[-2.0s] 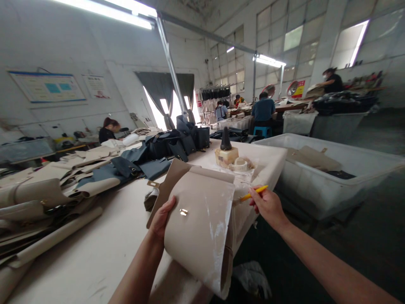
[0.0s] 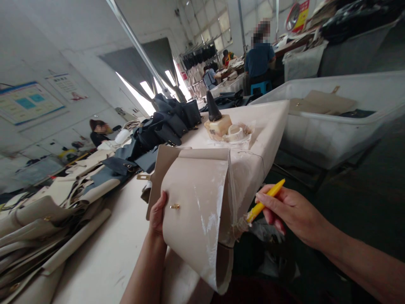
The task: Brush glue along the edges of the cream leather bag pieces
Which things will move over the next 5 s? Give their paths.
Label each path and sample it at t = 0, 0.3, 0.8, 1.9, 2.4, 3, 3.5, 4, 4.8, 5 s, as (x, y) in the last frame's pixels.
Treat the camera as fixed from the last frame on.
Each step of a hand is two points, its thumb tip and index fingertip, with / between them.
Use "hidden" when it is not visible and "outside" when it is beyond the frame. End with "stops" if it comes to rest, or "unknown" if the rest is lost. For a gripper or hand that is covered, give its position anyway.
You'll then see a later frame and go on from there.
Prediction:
cream leather bag piece: (193, 211) (193, 210) (194, 208) (196, 205) (197, 201) (188, 202) (184, 202) stops
yellow-handled glue brush: (260, 206) (248, 221) (256, 221) (272, 218) outside outside outside outside (265, 246) (266, 269)
left hand: (167, 194)/(177, 191) (168, 194)/(177, 192) (168, 193)/(178, 189) (169, 192)/(180, 188) (170, 190)/(182, 187) (154, 192)/(162, 189) (150, 194)/(159, 190) stops
right hand: (255, 194)/(258, 205) (245, 202)/(251, 213) (255, 205)/(258, 216) (273, 207)/(273, 216) outside outside outside outside (265, 247)/(265, 239) (263, 269)/(266, 261)

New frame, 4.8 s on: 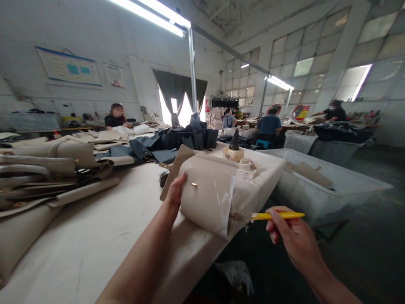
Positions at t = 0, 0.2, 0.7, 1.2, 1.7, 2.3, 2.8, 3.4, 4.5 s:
cream leather bag piece: (206, 190) (205, 190) (205, 192) (206, 187) (212, 177) (210, 165) (211, 186) (212, 189) (210, 193)
yellow-handled glue brush: (267, 216) (266, 227) (259, 234) (303, 237) (316, 232) (319, 223) (302, 208) (270, 223) (262, 195)
left hand: (186, 173)/(190, 174) (186, 173)/(191, 174) (186, 174)/(190, 175) (191, 168)/(195, 163) (208, 146)/(209, 144) (188, 160)/(188, 154) (189, 186)/(188, 179) stops
right hand: (269, 211)/(266, 216) (266, 222)/(264, 228) (261, 224)/(259, 233) (313, 231)/(306, 235) (323, 225)/(316, 228) (327, 217)/(318, 221) (308, 202)/(301, 206) (273, 212)/(271, 222) (263, 184)/(265, 193)

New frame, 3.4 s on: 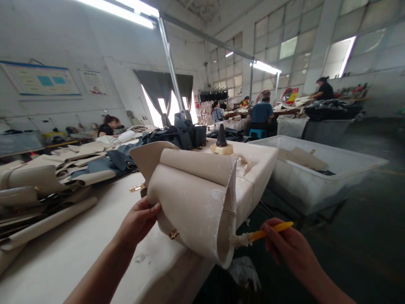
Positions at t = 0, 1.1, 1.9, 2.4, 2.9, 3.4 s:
yellow-handled glue brush: (261, 234) (251, 198) (253, 185) (261, 189) (270, 193) (253, 198)
right hand: (262, 222)/(262, 231) (251, 185)/(255, 196) (251, 180)/(252, 189) unknown

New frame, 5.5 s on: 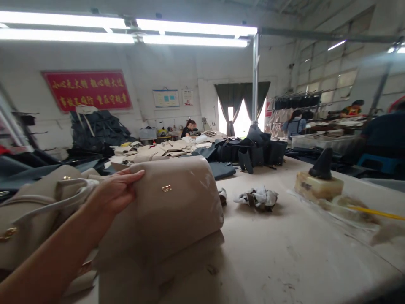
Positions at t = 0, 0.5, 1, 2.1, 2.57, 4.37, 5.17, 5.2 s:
cream leather bag piece: (171, 211) (168, 219) (188, 260) (197, 248) (191, 258) (192, 260) (174, 263) (174, 263)
small dark-stained rag: (222, 197) (222, 197) (222, 197) (218, 195) (201, 221) (221, 211) (287, 239) (289, 241)
left hand: (143, 175)/(143, 166) (136, 171)/(138, 160) (171, 223)/(171, 214) (167, 239)/(170, 218) (168, 240)/(174, 221) (167, 237)/(171, 221) (172, 247)/(165, 215) (177, 267)/(173, 223)

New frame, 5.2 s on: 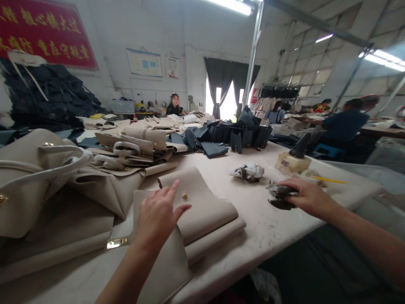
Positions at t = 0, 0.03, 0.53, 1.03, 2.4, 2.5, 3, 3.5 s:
cream leather bag piece: (193, 218) (193, 218) (183, 216) (179, 201) (158, 188) (169, 186) (210, 223) (207, 226)
small dark-stained rag: (280, 195) (281, 196) (238, 219) (268, 192) (260, 148) (278, 137) (223, 161) (237, 197)
left hand: (189, 206)/(178, 182) (197, 219)/(187, 189) (207, 247)/(206, 240) (198, 207)/(195, 212) (102, 156)/(110, 154) (113, 157)/(124, 155) (170, 216)/(168, 222) (169, 215)/(168, 219)
right hand: (285, 197)/(275, 187) (286, 199)/(276, 188) (252, 222)/(240, 203) (267, 195)/(273, 179) (267, 151)/(268, 141) (282, 139)/(286, 129) (225, 161)/(223, 154) (240, 194)/(235, 198)

